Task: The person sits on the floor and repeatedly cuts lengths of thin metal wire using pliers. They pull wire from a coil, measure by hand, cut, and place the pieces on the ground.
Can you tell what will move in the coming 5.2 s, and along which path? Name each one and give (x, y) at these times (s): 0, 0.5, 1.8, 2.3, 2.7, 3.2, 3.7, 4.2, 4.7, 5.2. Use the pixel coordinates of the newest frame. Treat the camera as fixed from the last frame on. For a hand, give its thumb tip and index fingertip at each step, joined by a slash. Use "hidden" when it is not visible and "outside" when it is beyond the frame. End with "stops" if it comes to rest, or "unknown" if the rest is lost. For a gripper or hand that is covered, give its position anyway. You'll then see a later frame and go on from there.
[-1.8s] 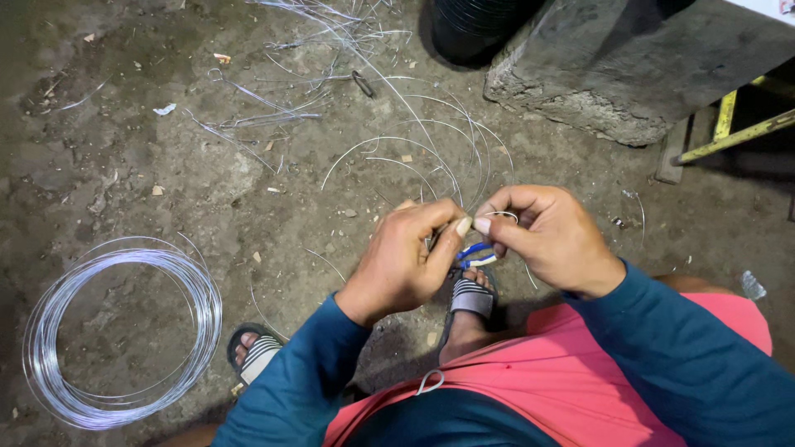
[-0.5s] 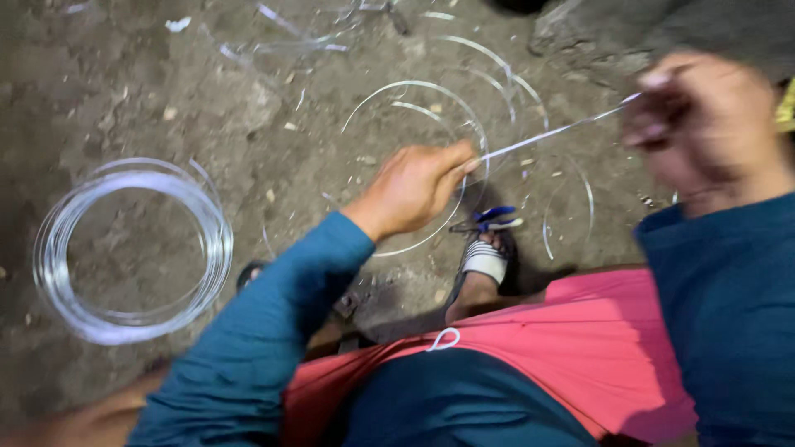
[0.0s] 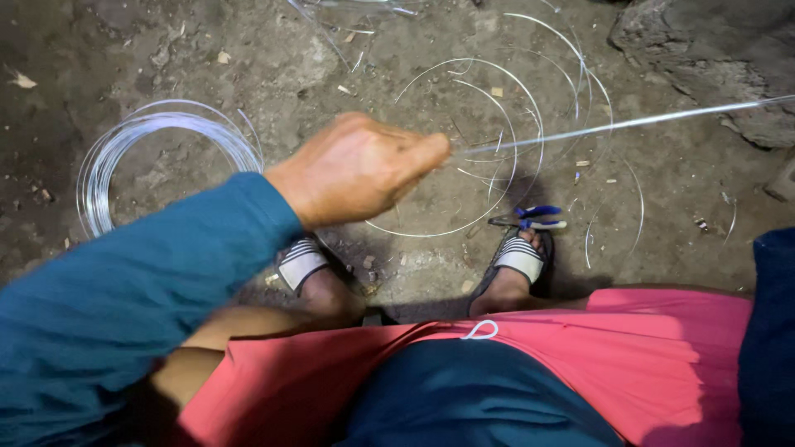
bundle of thin wire strands: (646, 120) (668, 69) (330, 104) (392, 96) (428, 104) (495, 57) (413, 7) (409, 6) outside outside
left hand: (417, 171)/(428, 158) (303, 96)/(285, 83) (309, 89)/(317, 99) (354, 93)/(368, 98) (398, 118)/(407, 113) (495, 42)/(488, 54) outside outside/(431, 9) outside outside

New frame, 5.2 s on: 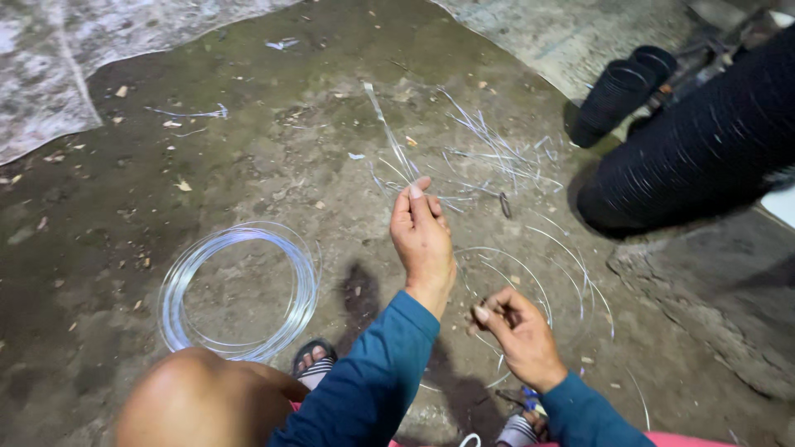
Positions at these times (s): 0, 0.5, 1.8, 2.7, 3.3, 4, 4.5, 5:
bundle of thin wire strands: (422, 199) (409, 209) (424, 226) (426, 239) (428, 238) (430, 237) (433, 236) (477, 247)
left hand: (415, 189)/(430, 180) (389, 174)/(404, 167) (387, 175)/(400, 170) (387, 190)/(401, 189) (394, 185)/(409, 185) (397, 183)/(411, 185) (397, 188)/(411, 189) (508, 276)/(507, 258)
right hand: (482, 312)/(485, 314) (494, 326)/(501, 331) (502, 321)/(511, 327) (502, 311)/(496, 301) (496, 315)/(488, 321) (512, 309)/(504, 317) (512, 307)/(506, 315) (536, 289)/(535, 295)

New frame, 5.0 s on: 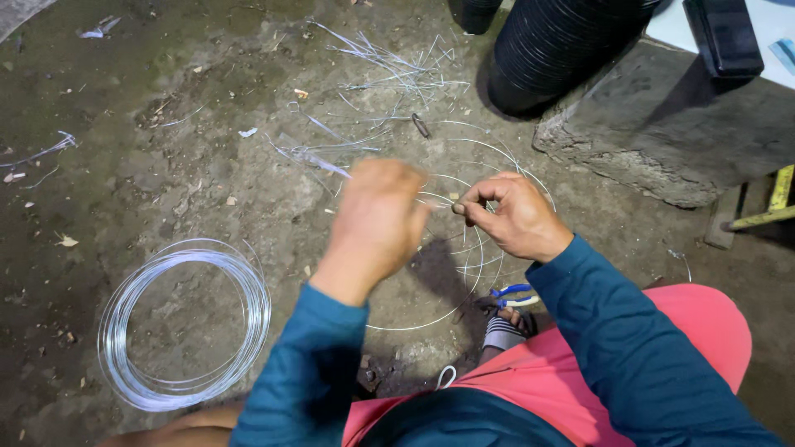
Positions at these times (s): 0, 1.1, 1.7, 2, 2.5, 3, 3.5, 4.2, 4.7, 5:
bundle of thin wire strands: (385, 185) (413, 268) (422, 246) (419, 231) (412, 247) (408, 249) (421, 267) (419, 266) (423, 274) (411, 262)
left hand: (424, 207)/(416, 188) (421, 274)/(423, 262) (419, 260)/(421, 252) (414, 246)/(420, 243) (411, 249)/(405, 248) (408, 259)/(408, 252) (418, 276)/(418, 271) (416, 273)/(416, 265) (418, 283)/(414, 279) (408, 270)/(406, 264)
right hand: (461, 205)/(463, 212) (445, 260)/(450, 268) (477, 235)/(460, 239) (454, 231)/(449, 221) (429, 271)/(435, 264) (424, 268)/(416, 263) (435, 243)/(427, 238) (425, 251)/(415, 251) (445, 255)/(440, 248) (423, 265)/(410, 269)

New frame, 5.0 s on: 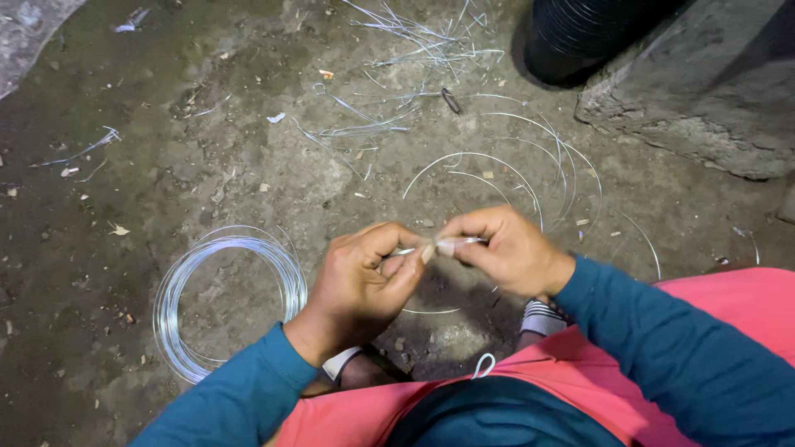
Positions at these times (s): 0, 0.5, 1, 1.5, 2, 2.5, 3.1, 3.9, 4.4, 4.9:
bundle of thin wire strands: (429, 246) (423, 226) (416, 224) (410, 215) (440, 224) (439, 212) (453, 171) (417, 193) (374, 194) (345, 189)
left hand: (424, 256)/(422, 249) (416, 235)/(412, 231) (414, 225)/(422, 231) (411, 214)/(418, 221) (426, 247)/(426, 225) (402, 225)/(399, 223) (320, 216)/(323, 215) (404, 218)/(416, 220) (351, 179)/(364, 178) (267, 129)/(283, 121)
right hand: (442, 248)/(429, 252) (445, 258)/(437, 250) (437, 252)/(427, 244) (428, 260)/(423, 255) (469, 213)/(455, 222) (492, 216)/(477, 217) (559, 145)/(549, 151) (491, 211)/(476, 205) (467, 244)/(452, 245) (447, 278)/(435, 285)

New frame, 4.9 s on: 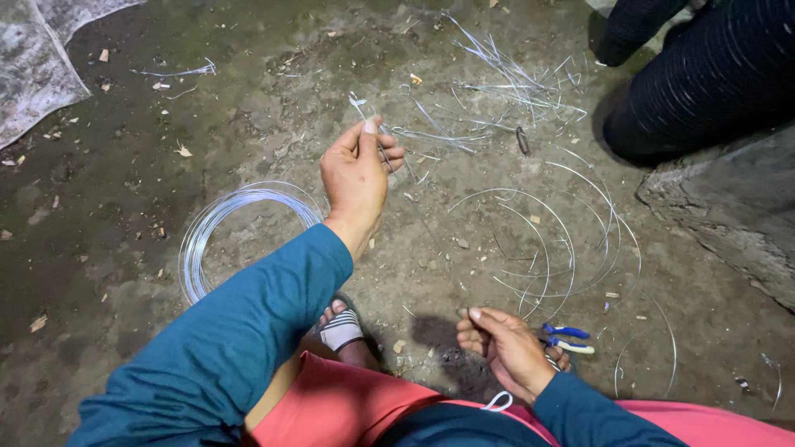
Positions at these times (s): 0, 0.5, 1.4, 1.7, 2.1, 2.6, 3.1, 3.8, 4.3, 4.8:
bundle of thin wire strands: (416, 199) (480, 200) (503, 250) (524, 250) (438, 200) (423, 177) (415, 165) (454, 169) (450, 175) (442, 170)
blue and white handled pliers: (556, 338) (556, 338) (556, 338) (556, 338) (556, 338) (547, 338) (532, 265) (489, 252) (498, 253) (529, 272)
left hand: (373, 124)/(386, 122) (466, 200)/(473, 196) (493, 260)/(500, 250) (490, 280)/(497, 268) (438, 212)/(440, 213) (426, 183)/(430, 187) (419, 171)/(419, 174) (441, 219)/(444, 215) (444, 213)/(448, 213) (440, 194)/(445, 196)
right hand: (477, 313)/(463, 316) (528, 254)/(534, 227) (509, 260)/(522, 260) (607, 203)/(609, 211) (572, 317)/(574, 308) (550, 360)/(559, 353) (553, 292)/(548, 297) (534, 284)/(518, 297) (487, 283)/(504, 265) (525, 297)/(505, 262)

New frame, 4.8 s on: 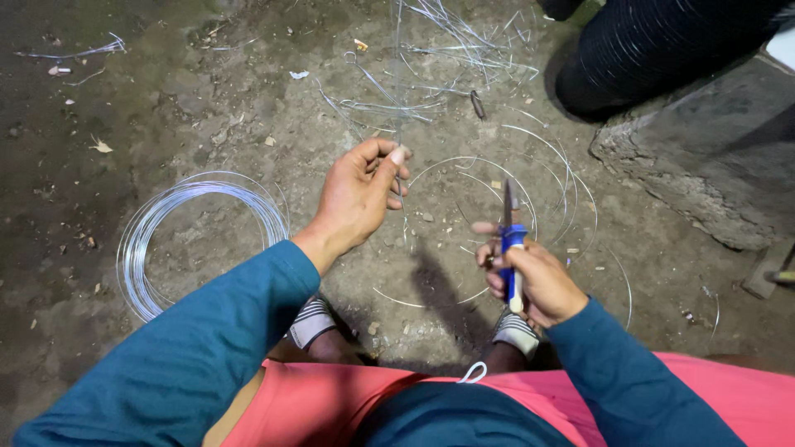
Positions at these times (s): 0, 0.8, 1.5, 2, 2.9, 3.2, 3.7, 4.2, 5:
bundle of thin wire strands: (400, 130) (431, 200) (440, 240) (421, 232) (437, 240) (439, 245) (440, 245) (431, 222) (440, 217)
blue and white handled pliers: (511, 238) (479, 246) (476, 244) (472, 244) (470, 229) (465, 234) (468, 236) (481, 235) (468, 245)
left hand: (400, 158)/(405, 159) (430, 200)/(428, 203) (440, 239)/(447, 243) (426, 226)/(430, 228) (439, 241)/(442, 240) (441, 247)/(445, 248) (442, 246)/(445, 252) (428, 229)/(425, 223) (432, 230)/(432, 224)
right hand: (496, 258)/(473, 224) (451, 259)/(444, 266) (461, 259)/(446, 254) (481, 270)/(495, 245) (479, 251)/(484, 227) (474, 254)/(478, 234) (473, 259)/(478, 242) (473, 250)/(478, 232) (461, 266)/(460, 254)

